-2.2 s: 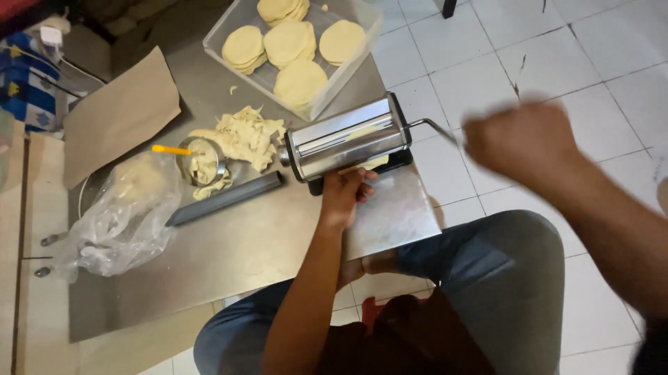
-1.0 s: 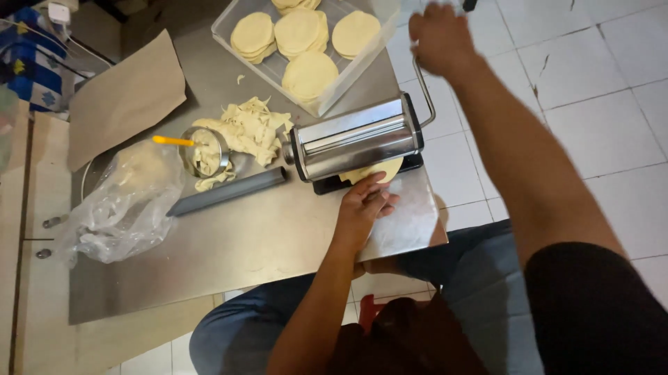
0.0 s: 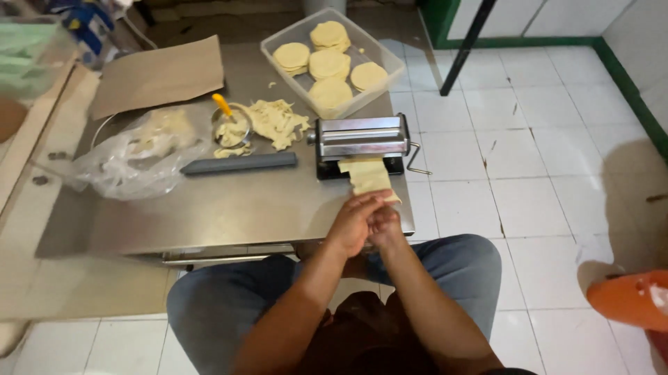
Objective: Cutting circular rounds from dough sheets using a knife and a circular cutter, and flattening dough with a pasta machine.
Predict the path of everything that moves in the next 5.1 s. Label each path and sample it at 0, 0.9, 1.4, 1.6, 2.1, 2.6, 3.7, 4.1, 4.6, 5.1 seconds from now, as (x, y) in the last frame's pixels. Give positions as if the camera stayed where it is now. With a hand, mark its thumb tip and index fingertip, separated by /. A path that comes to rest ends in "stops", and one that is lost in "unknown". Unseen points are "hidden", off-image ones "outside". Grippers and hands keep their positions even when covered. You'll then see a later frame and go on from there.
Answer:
pale yellow dough sheet: (368, 179) (387, 221) (431, 285) (446, 311) (418, 311) (294, 214) (275, 213) stops
left hand: (381, 198)/(388, 192) (338, 227)/(371, 238) (354, 210)/(391, 206) (385, 224)/(410, 223) (325, 262)/(340, 252) (197, 210)/(204, 200) (185, 204)/(184, 195) (190, 197)/(188, 188) stops
right hand: (373, 209)/(368, 213) (442, 220)/(397, 218) (508, 315)/(441, 312) (531, 351)/(462, 353) (455, 248)/(416, 282) (358, 170)/(331, 202) (303, 264)/(303, 222) (304, 241)/(301, 236) (301, 231)/(303, 230) (295, 265)/(297, 227)

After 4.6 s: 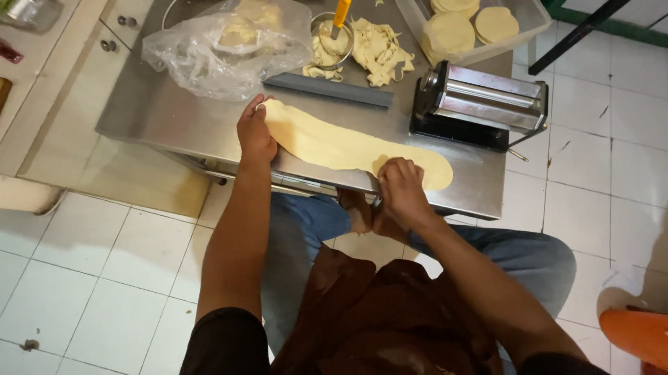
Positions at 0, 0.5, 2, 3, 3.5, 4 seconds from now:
pale yellow dough sheet: (350, 149) (350, 149) (407, 161) (398, 158) (402, 155) (404, 163)
left hand: (261, 107)/(259, 94) (263, 107)/(259, 94) (381, 149)/(373, 110) (381, 166)/(373, 129) (382, 166)/(371, 132) (388, 179)/(372, 133)
right hand: (379, 179)/(380, 178) (365, 213)/(376, 173) (452, 170)/(474, 147) (408, 168)/(435, 141) (375, 202)/(395, 161) (427, 167)/(450, 136)

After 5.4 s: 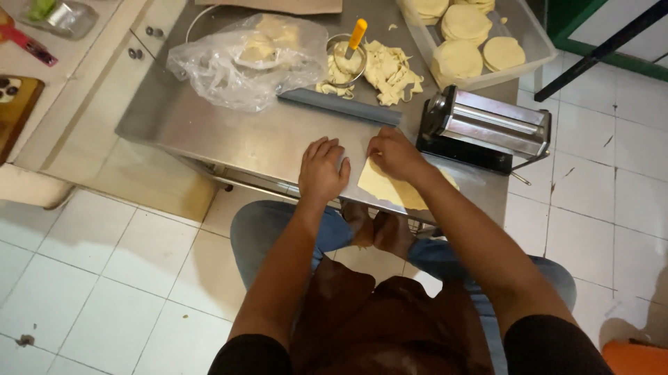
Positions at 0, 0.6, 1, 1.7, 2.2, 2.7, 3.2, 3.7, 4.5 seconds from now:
pale yellow dough sheet: (394, 187) (472, 204) (556, 150) (573, 47) (566, 53) (527, 65) (529, 73) (525, 81) (528, 85)
pasta machine metal crank handle: (529, 164) (529, 164) (529, 164) (577, 151) (512, 181) (535, 126) (567, 171) (515, 189) (543, 192)
left hand: (348, 158)/(343, 150) (457, 222)/(462, 199) (524, 133)/(547, 137) (574, 9)/(581, 32) (569, 21)/(573, 48) (544, 37)/(534, 35) (530, 56)/(537, 50) (532, 60)/(528, 61) (537, 64)/(545, 63)
right hand: (371, 159)/(370, 153) (508, 186)/(498, 181) (521, 182)/(544, 146) (613, 147)/(609, 163) (502, 197)/(504, 204) (566, 94)/(567, 83) (583, 201)/(582, 184) (497, 217)/(507, 217) (539, 232)/(545, 225)

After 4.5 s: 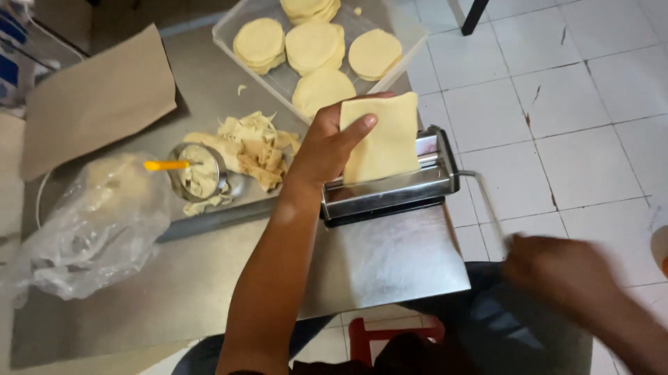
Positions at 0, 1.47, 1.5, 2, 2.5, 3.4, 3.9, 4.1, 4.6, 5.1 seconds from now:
pale yellow dough sheet: (381, 139) (387, 163) (388, 162) (388, 172) (372, 176) (358, 178) hidden hidden hidden (378, 210)
pasta machine metal crank handle: (490, 206) (493, 204) (499, 197) (456, 175) (451, 121) (442, 127) (460, 216) (479, 186) (434, 167) (441, 179)
left hand: (374, 115)/(389, 98) (387, 146)/(399, 129) (386, 148)/(398, 129) (387, 155)/(396, 131) (300, 180)/(307, 179) (357, 208)/(358, 208) (356, 202)/(357, 200) (361, 198)/(363, 198) (368, 221)/(370, 204) (370, 234)/(378, 207)
right hand: (508, 260)/(511, 244) (524, 258)/(539, 259) (532, 226)/(546, 239) (443, 191)/(450, 193) (462, 72)/(472, 66) (459, 74)/(449, 70) (469, 266)/(471, 256) (521, 189)/(508, 191) (425, 159)/(424, 153) (426, 264)/(408, 245)

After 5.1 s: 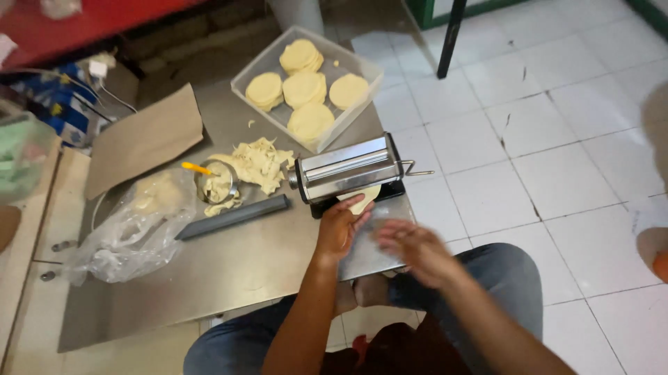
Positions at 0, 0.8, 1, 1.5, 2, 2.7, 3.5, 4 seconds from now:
pale yellow dough sheet: (362, 198) (370, 236) (378, 244) (428, 311) (366, 290) (305, 251) (297, 257) (297, 252)
left hand: (357, 217)/(363, 197) (348, 279)/(353, 276) (335, 254)/(364, 254) (339, 244)/(379, 230) (284, 271)/(302, 249) (229, 263)/(226, 249) (310, 287)/(309, 283) (350, 269)/(346, 257)
right hand: (398, 228)/(385, 218) (418, 228)/(376, 218) (425, 239)/(385, 230) (496, 325)/(438, 310) (411, 256)/(382, 279) (414, 208)/(395, 218) (366, 252)/(363, 241) (355, 261)/(358, 258)

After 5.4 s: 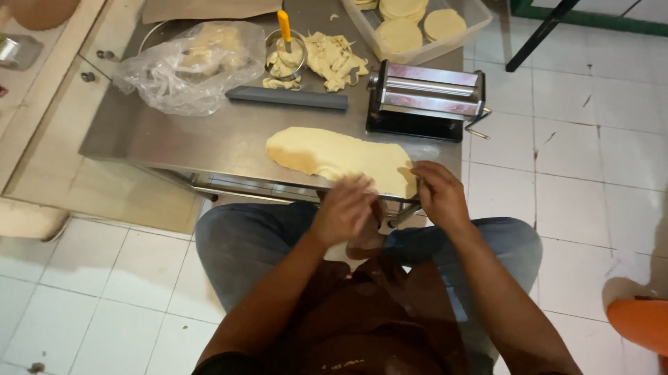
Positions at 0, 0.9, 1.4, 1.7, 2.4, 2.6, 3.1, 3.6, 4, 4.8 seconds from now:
left hand: (368, 209)/(376, 195) (326, 170)/(331, 163) (324, 178)/(331, 168) (293, 166)/(291, 152) (271, 133)/(266, 121) (286, 143)/(261, 127) (284, 134)/(287, 121) (283, 146)/(285, 129) (271, 149)/(275, 132) (286, 138)/(280, 116)
right hand: (424, 181)/(410, 172) (350, 177)/(349, 169) (344, 185)/(333, 170) (333, 198)/(328, 174) (316, 186)/(320, 157) (313, 196)/(323, 158) (314, 203)/(311, 167) (313, 197)/(312, 159) (299, 203)/(298, 161) (283, 210)/(275, 173)

